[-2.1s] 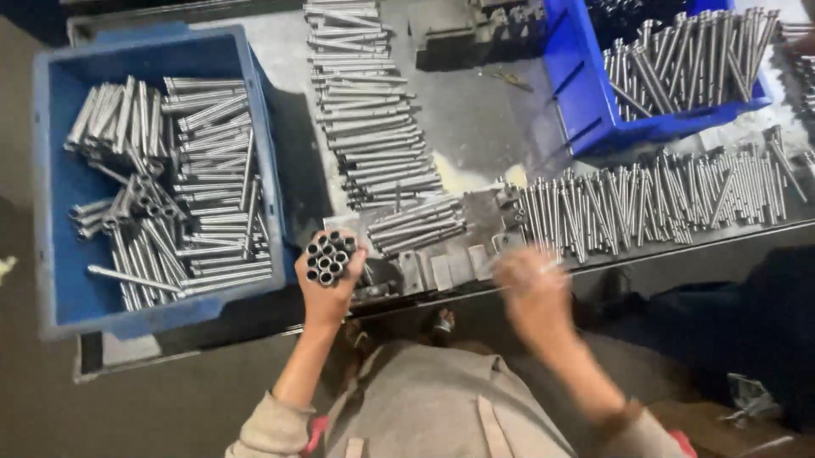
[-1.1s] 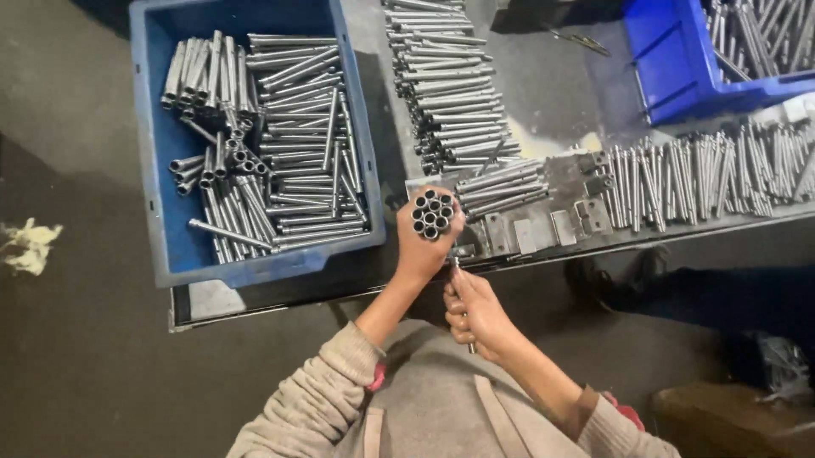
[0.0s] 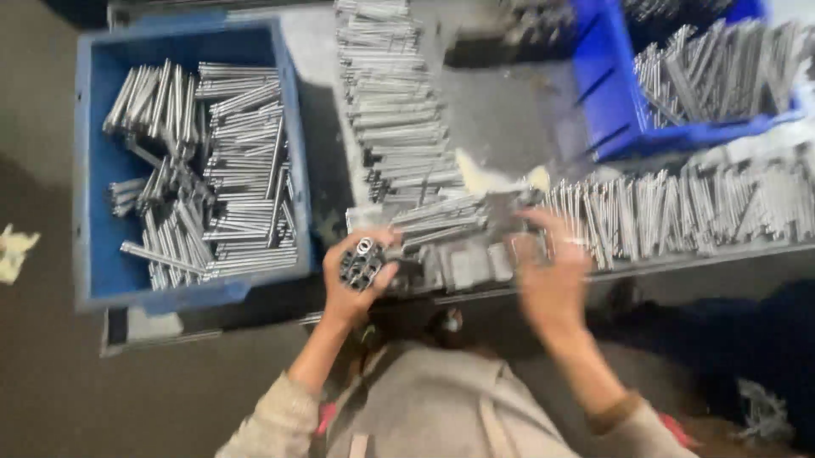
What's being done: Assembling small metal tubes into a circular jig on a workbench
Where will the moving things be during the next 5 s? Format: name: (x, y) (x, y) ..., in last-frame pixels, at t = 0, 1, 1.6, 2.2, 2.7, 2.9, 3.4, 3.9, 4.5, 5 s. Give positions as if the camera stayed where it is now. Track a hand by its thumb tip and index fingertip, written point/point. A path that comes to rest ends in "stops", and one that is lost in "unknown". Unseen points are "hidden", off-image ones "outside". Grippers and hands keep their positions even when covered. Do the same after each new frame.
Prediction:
bundle of steel tubes: (363, 263) (361, 251) (353, 255) (339, 253) (345, 252) (346, 253) (351, 253) (346, 253) stops
steel tube: hidden (411, 333) (535, 282) hidden hidden hidden hidden hidden hidden hidden
steel tube: hidden hidden hidden (401, 311) (389, 340) (419, 321) (480, 277) stops
left hand: (403, 263)/(392, 243) (387, 246)/(378, 233) (382, 242)/(377, 233) (373, 241)/(371, 236) (367, 240)/(373, 235) (371, 243)/(372, 231) (385, 238)/(376, 227) (376, 235)/(371, 233) stops
right hand: (519, 237)/(519, 215) (410, 335)/(402, 337) (509, 289)/(506, 280) (401, 307)/(386, 314) (375, 319)/(386, 345) (422, 317)/(411, 314) (446, 288)/(453, 285) stops

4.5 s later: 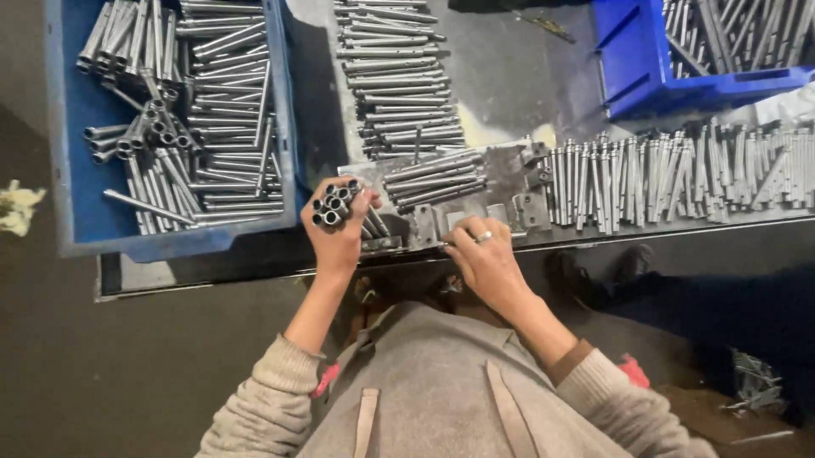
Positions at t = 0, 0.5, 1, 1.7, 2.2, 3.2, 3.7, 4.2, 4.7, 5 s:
bundle of steel tubes: (337, 205) (339, 204) (334, 203) (331, 220) (328, 206) (342, 210) (337, 208) (360, 223) (333, 209) (335, 205)
steel tube: (481, 239) (483, 236) (478, 255) hidden hidden hidden hidden hidden hidden hidden
steel tube: hidden hidden hidden (399, 228) (383, 283) (433, 260) (484, 237) hidden hidden hidden
left hand: (368, 189)/(363, 187) (371, 186)/(366, 185) (367, 188)/(361, 187) (364, 206)/(357, 198) (356, 193)/(354, 195) (370, 194)/(370, 188) (367, 193)/(370, 189) (393, 216)/(394, 183) (365, 206)/(372, 176) (359, 198)/(364, 164)
right hand: (446, 250)/(451, 245) (445, 245)/(453, 245) (441, 275)/(449, 270) (392, 221)/(395, 209) (385, 264)/(369, 284) (431, 266)/(425, 263) (450, 252)/(447, 239) (489, 200)/(490, 182) (380, 264)/(365, 285) (381, 256)/(370, 282)

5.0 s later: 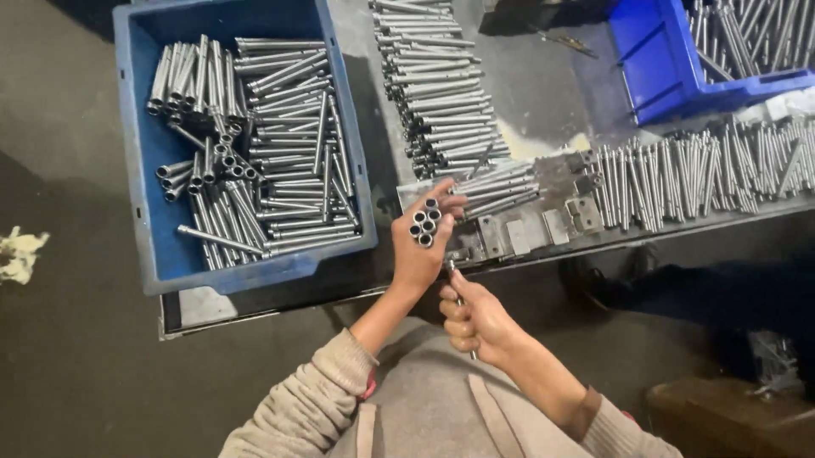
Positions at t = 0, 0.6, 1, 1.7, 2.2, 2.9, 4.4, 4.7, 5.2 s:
bundle of steel tubes: (425, 223) (422, 221) (415, 221) (418, 222) (429, 229) (438, 237) (426, 224) (429, 232) (416, 231)
steel tube: (462, 309) (466, 309) (468, 312) (461, 312) (516, 190) hidden hidden hidden hidden
steel tube: hidden hidden hidden hidden hidden (462, 224) (549, 263) (608, 247) (707, 220)
left hand: (450, 214)/(452, 181) (450, 204)/(451, 185) (443, 202)/(443, 184) (448, 206)/(450, 193) (456, 212)/(455, 194) (472, 226)/(465, 195) (456, 209)/(449, 197) (456, 215)/(460, 206) (444, 211)/(453, 214)
right hand: (455, 269)/(449, 295) (453, 271)/(457, 300) (459, 291)/(455, 284) (450, 277)/(441, 295) (534, 202)/(525, 210) (478, 240)/(453, 223) (524, 275)/(531, 274) (644, 176)/(695, 142) (464, 281)/(452, 303)

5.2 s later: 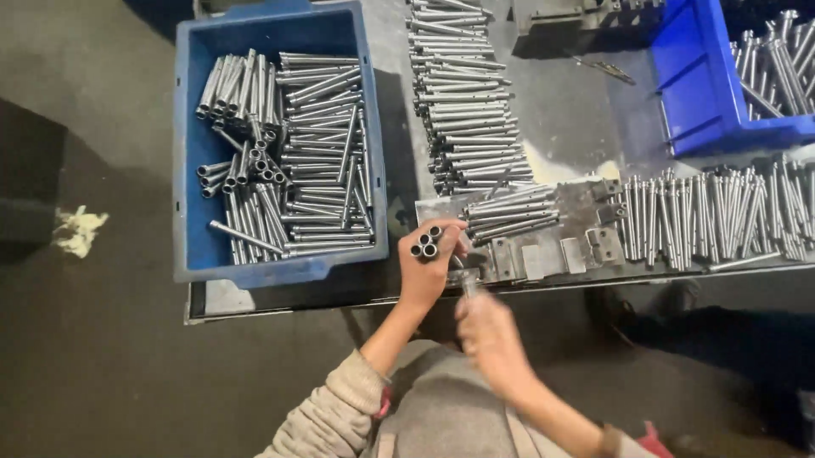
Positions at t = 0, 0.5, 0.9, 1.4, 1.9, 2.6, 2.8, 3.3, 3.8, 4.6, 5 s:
steel tube: (472, 305) (435, 351) (559, 273) (656, 226) hidden hidden hidden hidden hidden hidden hidden
steel tube: hidden hidden hidden hidden (498, 277) (539, 289) (555, 275) hidden hidden hidden hidden
steel tube: hidden hidden hidden hidden hidden hidden hidden hidden (484, 289) (554, 264) (593, 285)
left hand: (457, 227)/(467, 231) (451, 227)/(460, 228) (466, 229)/(470, 216) (467, 231)/(470, 217) (445, 227)/(462, 220) (461, 231)/(471, 226) (456, 228)/(470, 225) (457, 231)/(467, 214) (433, 227)/(460, 214) (424, 229)/(461, 221) (423, 235)/(453, 213)
right hand: (473, 299)/(459, 320) (424, 344)/(438, 370) (521, 281)/(523, 279) (644, 221)/(659, 198) (504, 275)/(480, 289) (515, 291)/(521, 301) (520, 277)/(523, 278) (648, 220)/(698, 190) (492, 283)/(484, 291) (518, 265)/(519, 266) (566, 291)/(562, 283)

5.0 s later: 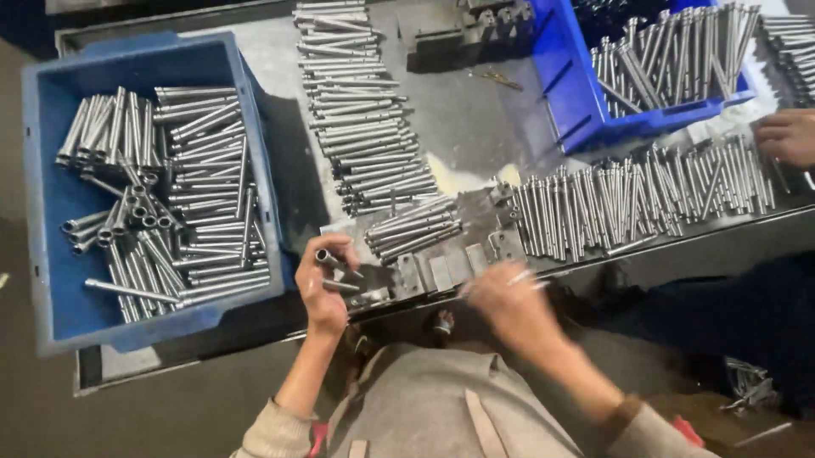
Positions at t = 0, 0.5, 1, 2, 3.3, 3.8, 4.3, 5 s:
steel tube: hidden (371, 262) (378, 340) (470, 272) hidden hidden hidden hidden
steel tube: hidden hidden hidden (337, 281) (376, 341) (349, 358) (458, 276) hidden
left hand: (311, 268)/(348, 238) (334, 276)/(381, 229) (324, 263)/(371, 229) (317, 259)/(366, 264) (293, 274)/(341, 231) (297, 269)/(345, 233) (301, 263)/(353, 232) (296, 277)/(340, 250)
right hand: (481, 295)/(477, 287) (364, 273)/(358, 256) (376, 317)/(364, 339) (441, 278)/(439, 271) (372, 324)/(372, 353) (357, 376)/(365, 389) (426, 287)/(431, 285) (533, 187)/(560, 155)

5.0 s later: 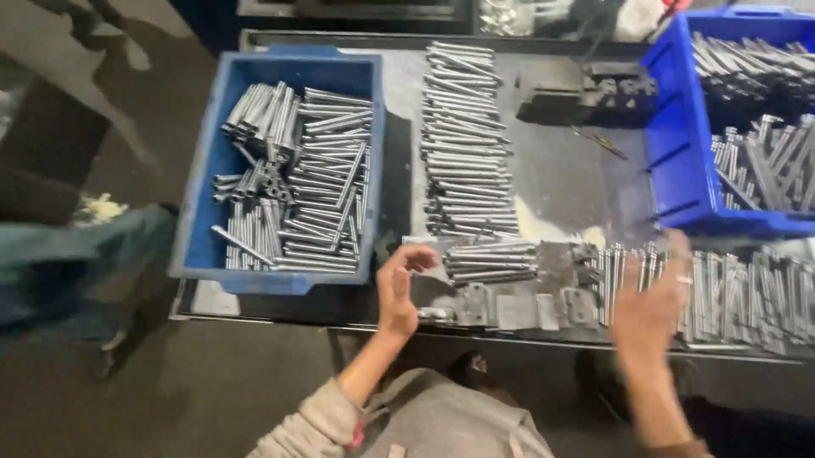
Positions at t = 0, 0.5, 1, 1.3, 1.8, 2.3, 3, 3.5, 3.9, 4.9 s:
bundle of steel tubes: (253, 112) (253, 112) (260, 113) (270, 114) (264, 123) (264, 123) (406, 260) (436, 280) (425, 266) (415, 286)
steel tube: hidden hidden hidden hidden hidden hidden hidden hidden (481, 289) (519, 331)
left hand: (399, 271)/(435, 260) (284, 253)/(295, 252) (299, 237)/(300, 238) (297, 235)/(300, 241) (288, 237)/(297, 243) (289, 241)/(296, 246) (435, 308)/(414, 217) (451, 300)/(450, 250) (451, 281)/(447, 241) (442, 297)/(431, 238)
right hand: (637, 252)/(674, 229) (327, 116)/(268, 90) (308, 136)/(239, 116) (316, 137)/(265, 118) (296, 124)/(262, 123) (296, 134)/(259, 116) (388, 279)/(395, 244) (466, 304)/(459, 274) (467, 282)/(471, 279) (497, 326)/(498, 321)

